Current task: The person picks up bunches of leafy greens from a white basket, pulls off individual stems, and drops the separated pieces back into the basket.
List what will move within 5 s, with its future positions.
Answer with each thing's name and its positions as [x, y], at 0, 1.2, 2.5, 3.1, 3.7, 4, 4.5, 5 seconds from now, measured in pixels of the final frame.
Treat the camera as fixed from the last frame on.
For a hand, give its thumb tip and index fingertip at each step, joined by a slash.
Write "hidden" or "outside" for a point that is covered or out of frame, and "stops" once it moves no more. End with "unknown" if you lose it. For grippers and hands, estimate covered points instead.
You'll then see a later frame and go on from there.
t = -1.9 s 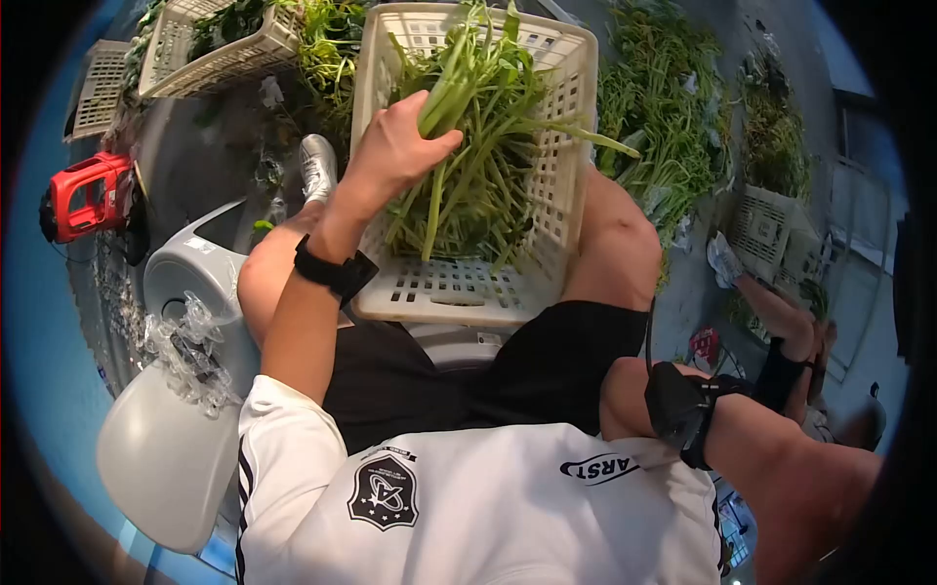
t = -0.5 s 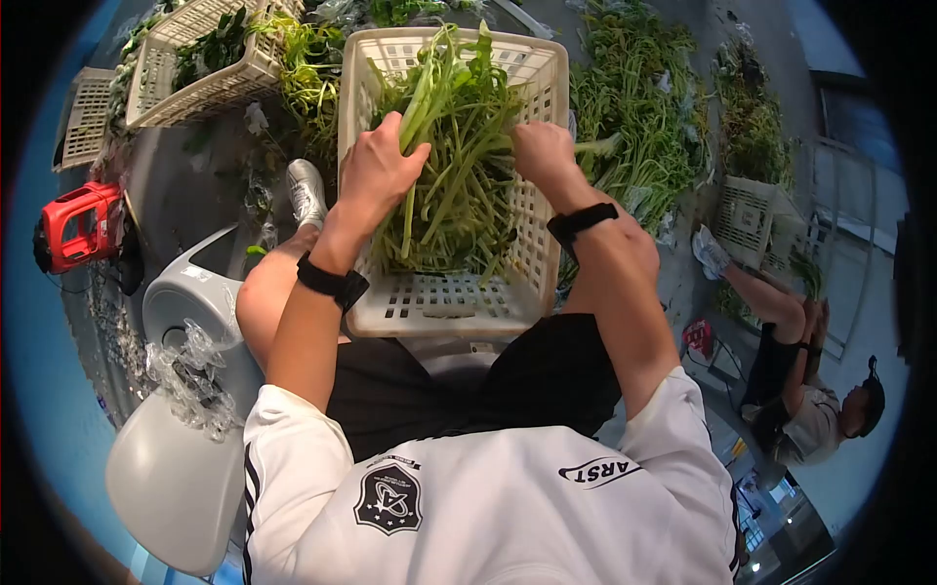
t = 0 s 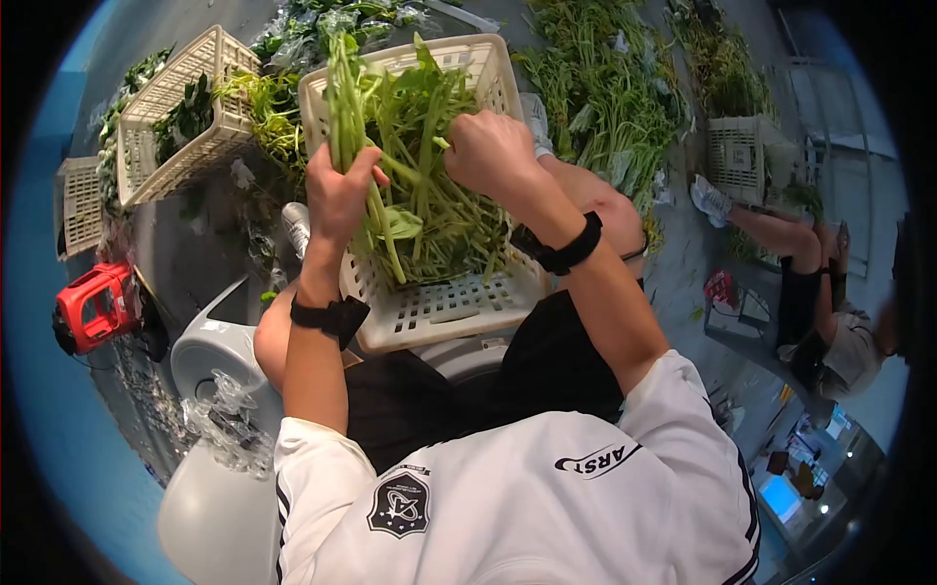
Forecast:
bunch of leafy green stems: [348, 132] [342, 134] [270, 193] [250, 196] [368, 144] [380, 137] [394, 131] [393, 134]
single green stem: [445, 143] [490, 64] [334, 206] hidden hidden hidden hidden hidden
left hand: [377, 147]/[371, 149] [379, 132]/[348, 97] [232, 172]/[239, 135] [221, 183]/[213, 159] [403, 169]/[388, 135] [373, 156]/[375, 134] [395, 169]/[397, 158] [335, 149]/[351, 138]
right hand: [465, 152]/[467, 150] [508, 40]/[507, 23] [354, 215]/[357, 204] [432, 117]/[433, 112] [364, 145]/[373, 159] [368, 123]/[365, 125] [374, 119]/[372, 100] [386, 91]/[380, 88]

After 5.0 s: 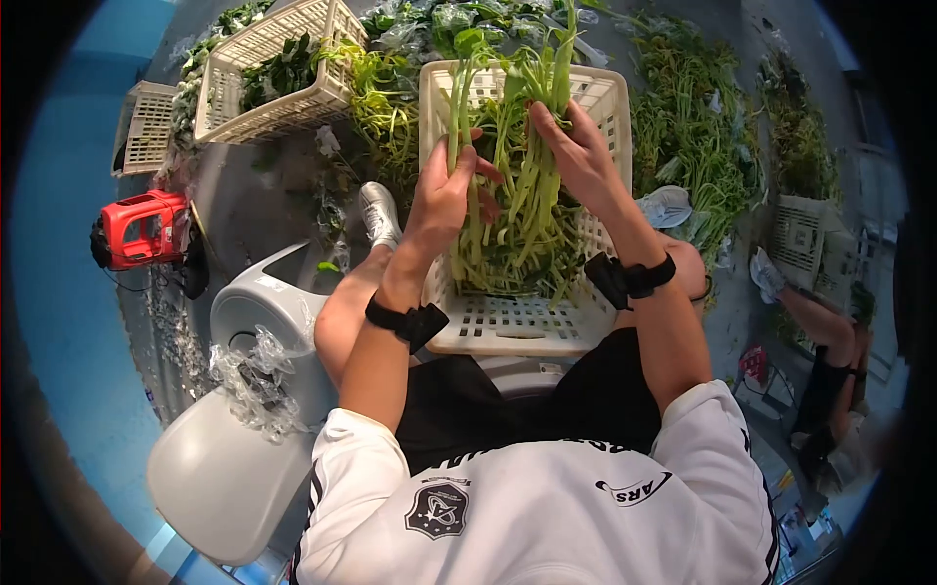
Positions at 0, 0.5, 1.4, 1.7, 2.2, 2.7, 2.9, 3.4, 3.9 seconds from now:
bunch of leafy green stems: [530, 149] [528, 160] [532, 155] [553, 153] [552, 154] [525, 157] [507, 164] [519, 159] [487, 149]
left hand: [472, 146]/[483, 139] [463, 135]/[491, 146] [474, 140]/[493, 159] [464, 139]/[471, 132] [440, 135]/[453, 134] [449, 142]/[450, 150] [470, 143]/[472, 152] [485, 146]/[484, 152] [432, 126]/[444, 128]
right hand: [537, 106]/[525, 100] [521, 125]/[512, 123] [508, 139]/[508, 130] [533, 119]/[536, 111] [545, 105]/[548, 105] [502, 145]/[507, 138] [484, 171]/[487, 163] [501, 141]/[502, 139] [485, 161]/[488, 149]

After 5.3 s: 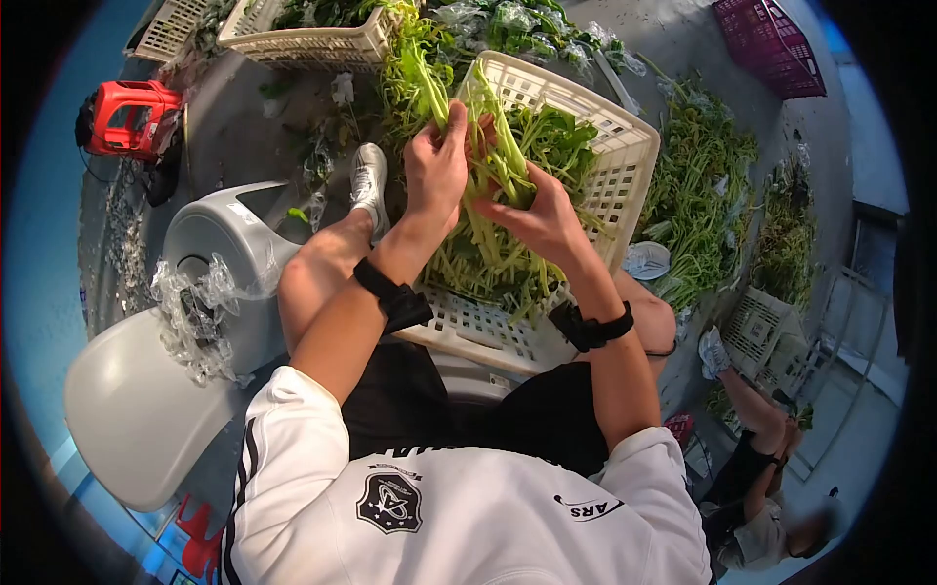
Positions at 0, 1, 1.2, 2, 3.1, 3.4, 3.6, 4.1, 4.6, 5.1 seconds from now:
bunch of leafy green stems: [483, 143] [490, 148] [504, 147] [512, 150] [537, 156] [524, 149] [519, 155] [532, 158] [545, 153] [548, 159]
left hand: [454, 103]/[477, 115] [468, 105]/[494, 123] [459, 99]/[487, 118] [475, 126]/[485, 124] [539, 164]/[531, 173] [537, 146]/[527, 164] [521, 133]/[507, 160] [539, 152]/[530, 158] [554, 168]/[546, 182] [550, 164]/[547, 185]
right hand: [484, 207]/[492, 174] [475, 214]/[481, 188] [493, 193]/[495, 165] [539, 151]/[555, 146] [573, 139]/[564, 137] [578, 136]/[571, 133] [560, 144]/[553, 139] [553, 143]/[547, 144] [582, 130]/[566, 139] [559, 141]/[558, 136]

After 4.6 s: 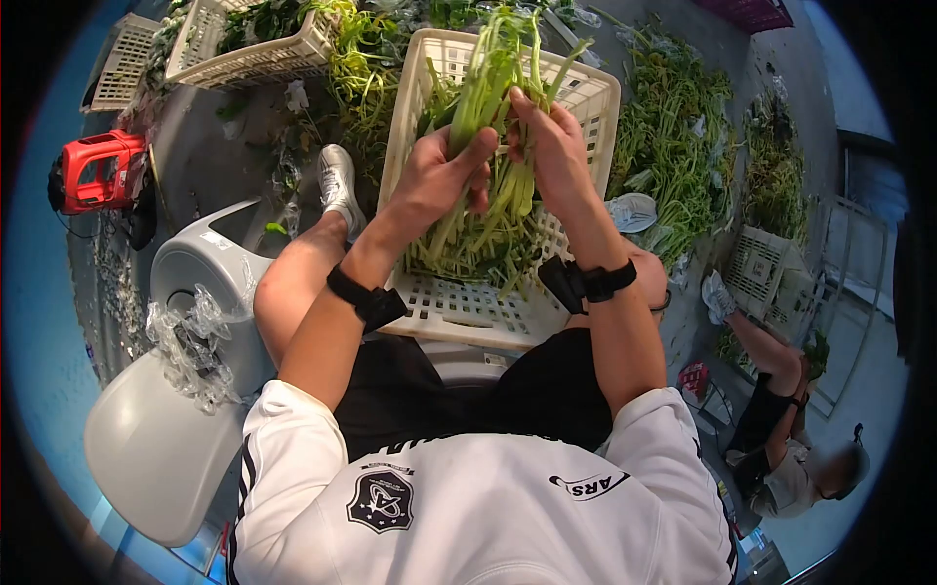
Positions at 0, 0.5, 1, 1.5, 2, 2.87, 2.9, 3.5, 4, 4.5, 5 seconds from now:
bunch of leafy green stems: [483, 120] [488, 126] [483, 124] [492, 126] [500, 131] [402, 113] [417, 113] [434, 124] [475, 135] [503, 144] [503, 155]
left hand: [493, 134]/[493, 150] [490, 131]/[495, 153] [506, 149]/[489, 157] [507, 159]/[500, 154] [511, 173]/[512, 177] [432, 103]/[435, 91] [446, 107]/[449, 99] [456, 119]/[466, 122] [494, 143]/[501, 144] [494, 149]/[512, 177] [528, 205]/[508, 213]
right hand: [518, 89]/[505, 101] [495, 105]/[496, 100] [505, 101]/[500, 110] [508, 107]/[497, 100] [513, 101]/[512, 100] [500, 107]/[499, 101] [494, 109]/[493, 103] [509, 104]/[495, 118] [494, 107]/[495, 105] [514, 95]/[490, 97] [503, 105]/[493, 93]

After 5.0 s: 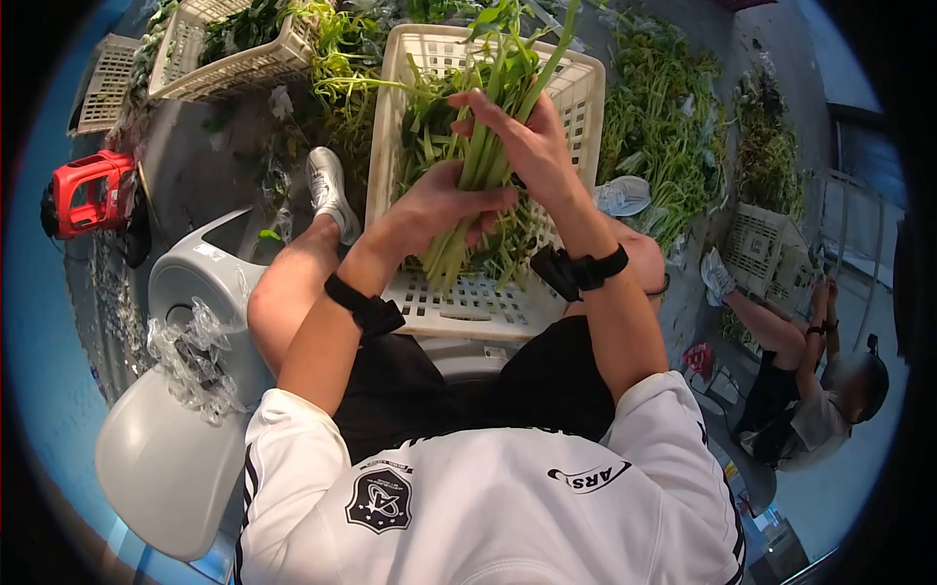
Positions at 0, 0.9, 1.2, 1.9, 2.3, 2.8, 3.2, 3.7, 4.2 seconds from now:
bunch of leafy green stems: [486, 146] [340, 103] [356, 97] [339, 114] [332, 116] [343, 100] [336, 100] [362, 103] [290, 132]
left hand: [515, 195]/[495, 204] [341, 84]/[369, 76] [392, 83]/[404, 88] [315, 86]/[355, 82] [316, 81]/[341, 72] [337, 63]/[342, 36] [335, 63]/[354, 46] [445, 76]/[431, 54] [309, 84]/[328, 106]
right hand: [481, 95]/[471, 84] [414, 140]/[414, 141] [414, 133]/[423, 141] [401, 142]/[405, 152] [518, 74]/[440, 98] [472, 94]/[424, 119] [456, 101]/[428, 123] [500, 97]/[453, 109] [478, 84]/[443, 104]

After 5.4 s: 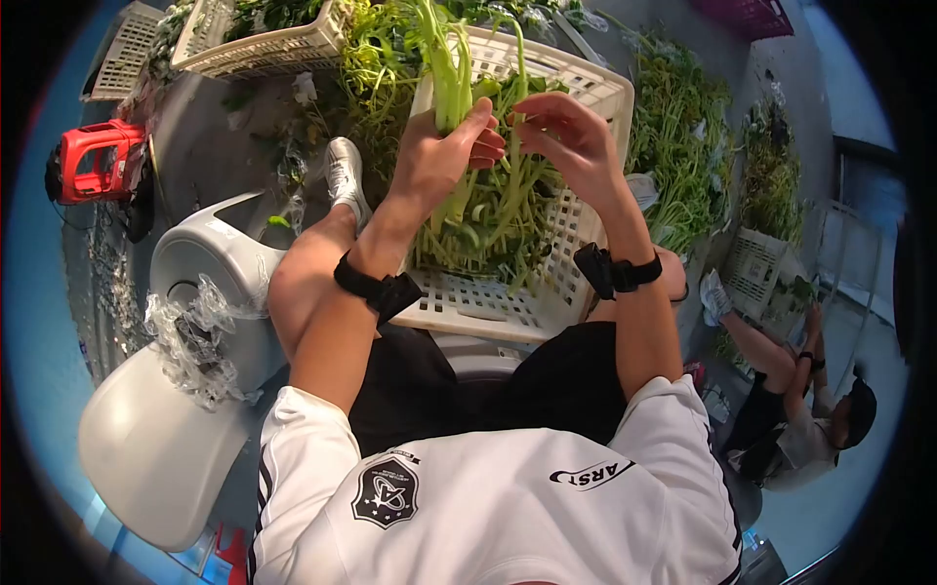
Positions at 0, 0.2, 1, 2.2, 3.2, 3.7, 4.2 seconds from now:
bunch of leafy green stems: [451, 102] [483, 101] [471, 89] [376, 97] [478, 80] [484, 82] [384, 70]
single green stem: hidden hidden hidden [509, 123] [510, 75] hidden hidden
left hand: [490, 105]/[494, 123] [519, 107]/[518, 124] [508, 90]/[511, 102] [400, 65]/[410, 79] [497, 55]/[508, 52] [528, 67]/[528, 65] [417, 40]/[421, 61]
right hand: [527, 128]/[522, 108] [532, 136]/[535, 110] [557, 125]/[566, 109] [518, 122]/[527, 118] [549, 132]/[544, 125] [543, 131]/[537, 120] [485, 163]/[496, 136]

